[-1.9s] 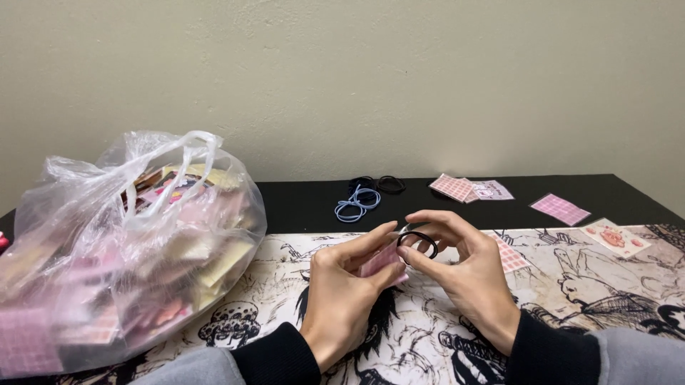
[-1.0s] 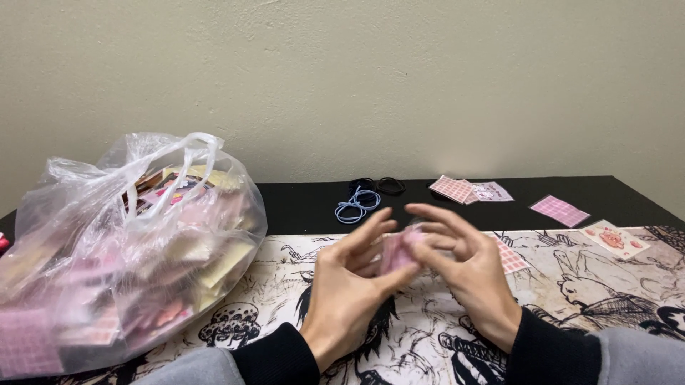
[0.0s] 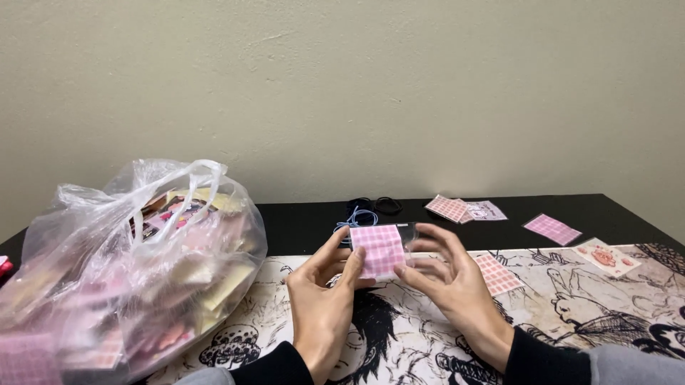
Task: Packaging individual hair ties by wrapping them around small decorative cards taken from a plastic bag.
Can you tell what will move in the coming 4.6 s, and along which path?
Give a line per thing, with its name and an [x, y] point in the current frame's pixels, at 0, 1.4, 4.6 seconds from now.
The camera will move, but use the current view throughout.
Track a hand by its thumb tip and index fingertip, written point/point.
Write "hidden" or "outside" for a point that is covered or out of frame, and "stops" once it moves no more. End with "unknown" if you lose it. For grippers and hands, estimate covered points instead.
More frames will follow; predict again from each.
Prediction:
salmon checkered card packet: [496, 275] [496, 275] [412, 293]
left hand: [364, 255]/[343, 226] [388, 281]/[371, 238] [410, 305]/[396, 304]
right hand: [401, 270]/[417, 224] [411, 259]/[403, 248] [408, 229]/[398, 217]

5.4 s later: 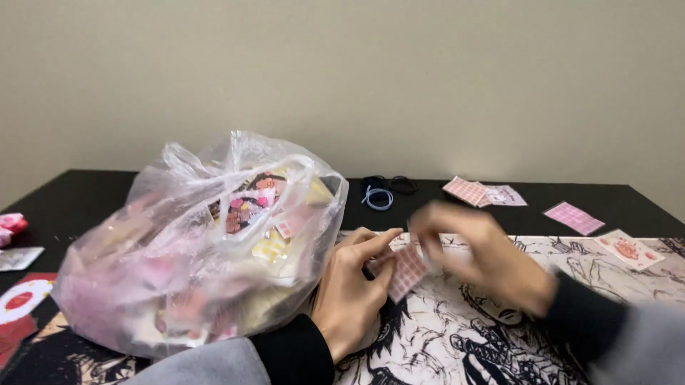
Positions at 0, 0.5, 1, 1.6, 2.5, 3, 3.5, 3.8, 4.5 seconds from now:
salmon checkered card packet: [401, 271] [407, 261] [416, 256] [422, 249] [395, 269] [384, 269] [389, 271] [405, 278] [408, 277]
light blue hair tie: [426, 258] [415, 323] outside [443, 256] [453, 273] [458, 282] [445, 289] [463, 267] [447, 265]
left hand: [392, 265]/[402, 228] [403, 261]/[409, 241] [403, 260]/[404, 235] [420, 266]/[415, 242] [415, 284]/[394, 232] [401, 266]/[407, 250] [424, 270]/[413, 254] [439, 288]/[430, 263] [443, 287]/[437, 263]

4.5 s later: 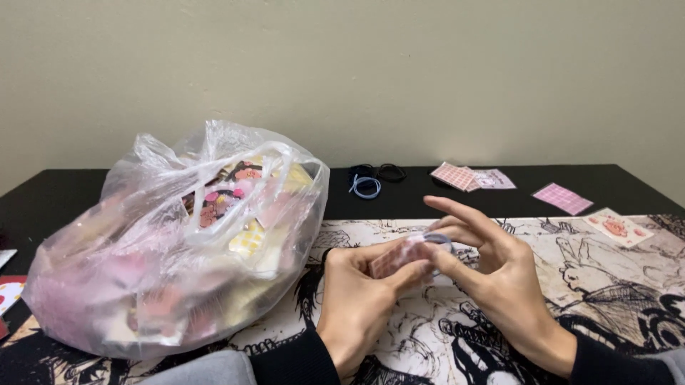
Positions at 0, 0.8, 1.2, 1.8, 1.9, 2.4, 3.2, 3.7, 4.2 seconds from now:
salmon checkered card packet: [399, 258] [422, 254] [420, 247] [404, 239] [402, 237] [413, 264] [417, 261] [420, 263] [412, 255]
left hand: [434, 264]/[428, 241] [415, 246]/[409, 229] [409, 246]/[400, 225] [395, 243]/[382, 219] [393, 242]/[378, 212] [419, 252]/[419, 245] [422, 257]/[419, 241] [431, 267]/[423, 247] [417, 241]/[415, 231]
right hand: [424, 253]/[425, 199] [436, 244]/[436, 195] [439, 239]/[435, 194] [436, 251]/[454, 184] [431, 251]/[448, 192] [436, 242]/[429, 213] [453, 224]/[424, 224] [433, 255]/[421, 226] [435, 242]/[423, 238]

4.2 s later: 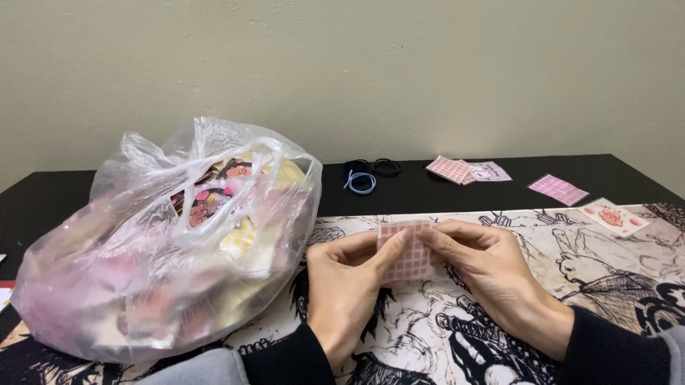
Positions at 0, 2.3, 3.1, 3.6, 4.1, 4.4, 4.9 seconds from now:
clear plastic bag of packets: [174, 248] [188, 231] [178, 237] stops
salmon checkered card packet: [448, 169] [448, 169] [376, 199] [369, 236] [383, 235] [393, 239] [404, 258]
light blue hair tie: [362, 183] [362, 183] [362, 183] [355, 178] [436, 220] [428, 226] [424, 237]
left hand: [410, 235]/[408, 226] [373, 242]/[373, 265] [357, 203]/[371, 209] [372, 245]/[350, 203] [389, 235]/[385, 223] [404, 239]/[398, 229] [415, 234]/[423, 253]
right hand: [428, 236]/[417, 233] [254, 187]/[226, 169] [403, 206]/[394, 192] [361, 184]/[362, 180] [439, 215]/[431, 203] [435, 224]/[428, 211] [419, 250]/[410, 226]

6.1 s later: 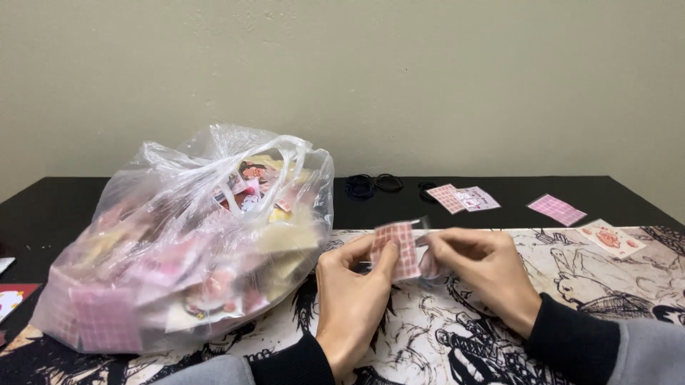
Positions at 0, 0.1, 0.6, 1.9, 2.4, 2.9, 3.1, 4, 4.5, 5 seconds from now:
salmon checkered card packet: [397, 251] [396, 253] [377, 248] [389, 262] [382, 258] [386, 264] [387, 264] [389, 264] [387, 259] [419, 248]
light blue hair tie: [430, 262] [427, 262] [429, 268] [440, 252] [424, 252] [424, 252] [428, 251] [433, 245] [425, 251] hidden
left hand: [398, 250]/[399, 234] [406, 254]/[406, 239] [394, 252]/[402, 241] [424, 270]/[416, 242] [417, 262]/[405, 235] [422, 268]/[407, 235] [421, 269]/[407, 233] [427, 276]/[399, 228] [419, 269]/[407, 239] [427, 270]/[397, 225]
right hand: [435, 251]/[423, 236] [430, 255]/[421, 237] [413, 266]/[411, 262] [414, 251]/[413, 238] [412, 250]/[410, 235] [409, 262]/[407, 233] [411, 259]/[410, 234] [418, 258]/[415, 226] [420, 253]/[414, 222] [424, 247]/[426, 203]

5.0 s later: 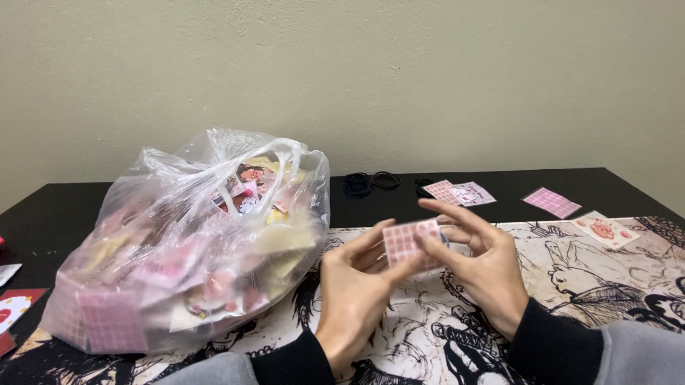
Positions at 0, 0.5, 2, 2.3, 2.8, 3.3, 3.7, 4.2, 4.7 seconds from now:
clear plastic bag of packets: [194, 247] [194, 247] [194, 247] [194, 247] [194, 247] [194, 247] [194, 247] [194, 247] [224, 235]
salmon checkered card packet: [413, 244] [407, 240] [415, 270] [419, 276] [409, 260] [401, 261] [409, 253] [385, 181] [335, 140]
left hand: [422, 265]/[392, 222] [405, 247]/[394, 228] [425, 274]/[424, 262] [428, 280]/[427, 266] [423, 265]/[418, 246] [410, 244]/[411, 237] [397, 242]/[399, 235] [399, 249]/[409, 263] [211, 178]/[216, 110]
right hand: [419, 243]/[420, 200] [413, 246]/[412, 196] [431, 228]/[410, 243] [420, 253]/[408, 253] [426, 248]/[414, 238] [422, 242]/[415, 245] [428, 233]/[424, 243] [422, 177]/[415, 171] [359, 185]/[339, 149]

